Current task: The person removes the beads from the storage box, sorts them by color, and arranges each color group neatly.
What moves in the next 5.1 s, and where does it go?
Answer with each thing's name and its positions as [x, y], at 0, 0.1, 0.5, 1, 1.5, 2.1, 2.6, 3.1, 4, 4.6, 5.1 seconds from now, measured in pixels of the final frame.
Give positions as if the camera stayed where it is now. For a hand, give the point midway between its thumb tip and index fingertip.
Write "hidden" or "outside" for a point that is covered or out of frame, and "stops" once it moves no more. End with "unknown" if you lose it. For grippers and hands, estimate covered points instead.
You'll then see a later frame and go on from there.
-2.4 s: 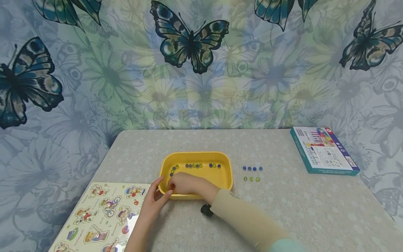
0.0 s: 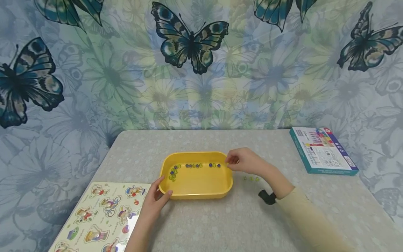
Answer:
green glass bead: [227, 163] [240, 164] [264, 177] stops
green glass bead: [173, 179] [173, 179] [173, 179] [173, 179] [173, 179] [173, 179] [173, 179] [173, 179] [213, 162] [270, 177] [270, 178]
right hand: [222, 166] [234, 166] [258, 176] [257, 179] [243, 163] [189, 177] [169, 179] [169, 182] [208, 164] [264, 176] [264, 179]

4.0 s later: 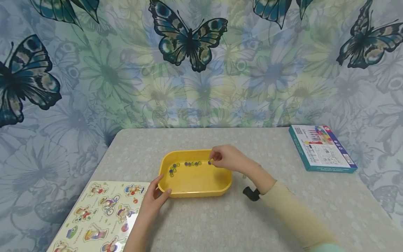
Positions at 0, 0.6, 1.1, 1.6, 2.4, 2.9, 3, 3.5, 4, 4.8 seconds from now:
green glass bead: [212, 160] [268, 175] stops
blue glass bead: [209, 162] [209, 162] [209, 162] [209, 162] [209, 162] [209, 162] [208, 164] [207, 167] [250, 156] [264, 166]
right hand: [207, 162] [263, 174] [263, 177] [255, 166] [206, 163] [203, 164] [202, 165] [201, 170] [243, 159] [259, 167]

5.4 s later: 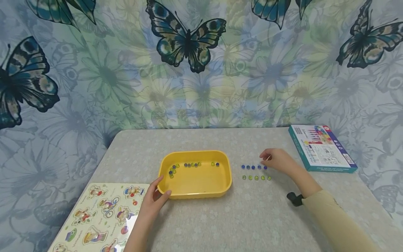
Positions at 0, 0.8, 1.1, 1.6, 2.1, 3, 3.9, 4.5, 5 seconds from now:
blue glass bead: [217, 165] [217, 165] hidden hidden hidden [217, 164] [273, 166] [270, 169] [270, 169]
right hand: [255, 161] [212, 162] [208, 165] [211, 165] [205, 170] [212, 166] [267, 168] [261, 160] [211, 157]

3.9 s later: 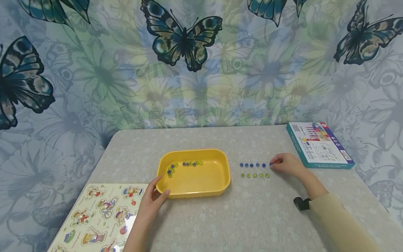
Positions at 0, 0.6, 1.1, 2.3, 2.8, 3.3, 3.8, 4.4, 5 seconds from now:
green glass bead: [201, 163] [201, 163] [201, 163] [200, 164] [213, 160] [269, 167] [273, 176] stops
right hand: [265, 165] [259, 158] [209, 156] [196, 168] [208, 161] [264, 168] [268, 177] [264, 169] [213, 158]

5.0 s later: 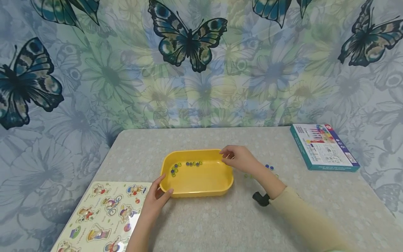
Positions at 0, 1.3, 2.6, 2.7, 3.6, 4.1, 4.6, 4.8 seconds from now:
green glass bead: [200, 163] [200, 164] [284, 175] stops
right hand: [216, 158] [196, 167] [278, 177] [279, 178] [273, 165] [230, 157] [196, 163] [193, 163]

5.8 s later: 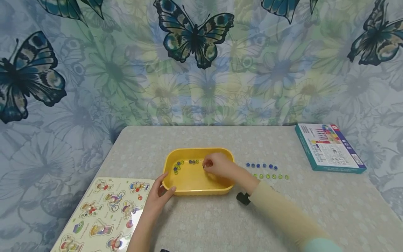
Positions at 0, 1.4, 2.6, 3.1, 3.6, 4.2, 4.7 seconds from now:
blue glass bead: [205, 166] [278, 168] [282, 166] stops
right hand: [200, 168] [272, 171] [276, 164] [251, 150] [217, 153] [195, 161] [192, 162]

